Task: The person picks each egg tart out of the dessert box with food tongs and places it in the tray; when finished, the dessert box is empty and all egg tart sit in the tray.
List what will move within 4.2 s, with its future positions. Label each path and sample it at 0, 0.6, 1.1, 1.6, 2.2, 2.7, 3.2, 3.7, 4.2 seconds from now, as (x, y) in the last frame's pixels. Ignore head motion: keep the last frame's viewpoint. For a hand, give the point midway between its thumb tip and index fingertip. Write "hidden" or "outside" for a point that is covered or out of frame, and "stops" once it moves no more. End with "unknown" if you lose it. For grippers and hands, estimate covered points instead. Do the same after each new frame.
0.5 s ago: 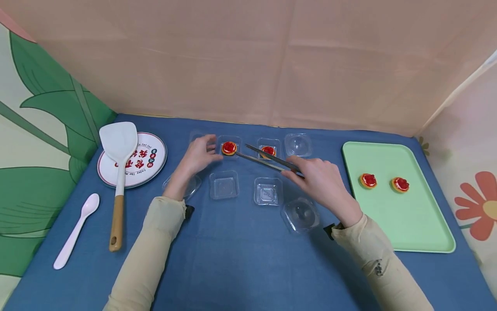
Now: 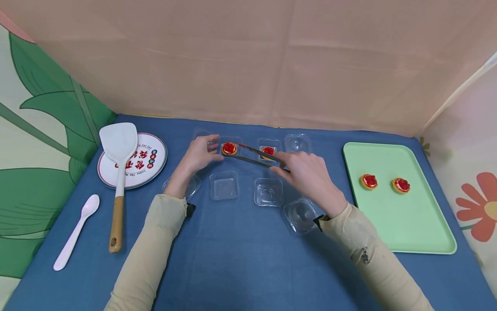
metal food tongs: (260, 159) (256, 157) (254, 156) (252, 156) (253, 157) (260, 158) (266, 161) (278, 164) (291, 171)
egg tart with red topping: (229, 149) (232, 150) (232, 149) (229, 150) (231, 150) (235, 148) (240, 151) (249, 150) (262, 157)
right hand: (269, 167) (266, 168) (262, 167) (259, 165) (262, 167) (268, 166) (274, 169) (285, 172) (298, 181)

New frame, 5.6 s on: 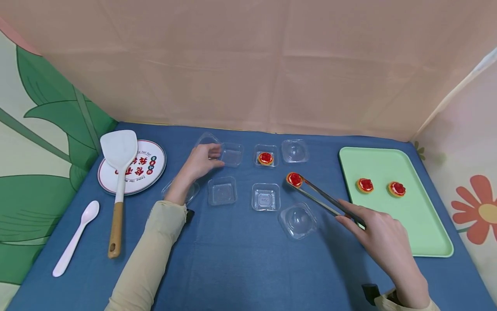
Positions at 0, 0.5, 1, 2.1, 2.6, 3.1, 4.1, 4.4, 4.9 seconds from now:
metal food tongs: (327, 201) (349, 214) (381, 228) (411, 258) (414, 260) (419, 256) (344, 192) (320, 180) (299, 170)
egg tart with red topping: (294, 180) (314, 186) (342, 195) (371, 218) (372, 218) (372, 218) (372, 218) hidden hidden
right hand: (333, 212) (355, 223) (390, 240) (423, 274) (425, 275) (428, 267) (351, 205) (329, 191) (310, 179)

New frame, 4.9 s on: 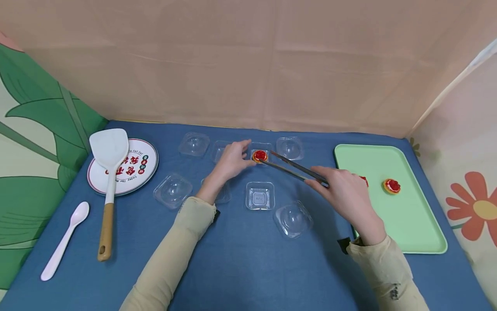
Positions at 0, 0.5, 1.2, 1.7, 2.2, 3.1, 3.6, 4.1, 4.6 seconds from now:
metal food tongs: (294, 168) (287, 165) (285, 165) (283, 164) (283, 164) (285, 165) (290, 165) (298, 166) (310, 170)
egg tart with red topping: (259, 156) (259, 156) (261, 156) (259, 156) (258, 157) (259, 157) (263, 157) (268, 157) (277, 158)
right hand: (305, 178) (298, 174) (296, 171) (292, 171) (294, 170) (296, 169) (300, 170) (309, 173) (321, 179)

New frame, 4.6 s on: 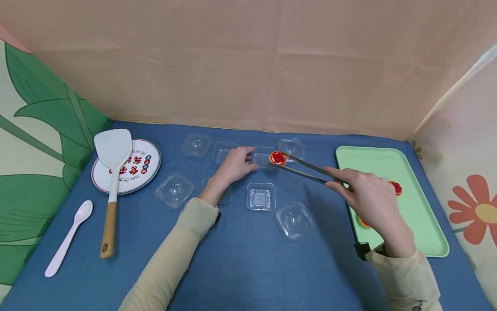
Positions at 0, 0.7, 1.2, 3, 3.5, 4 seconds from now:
metal food tongs: (311, 170) (331, 182) (355, 195) (438, 253) hidden hidden
egg tart with red topping: (278, 159) (295, 166) (317, 173) (397, 216) (399, 217) (401, 218)
right hand: (322, 179) (341, 192) (366, 206) (450, 261) unknown

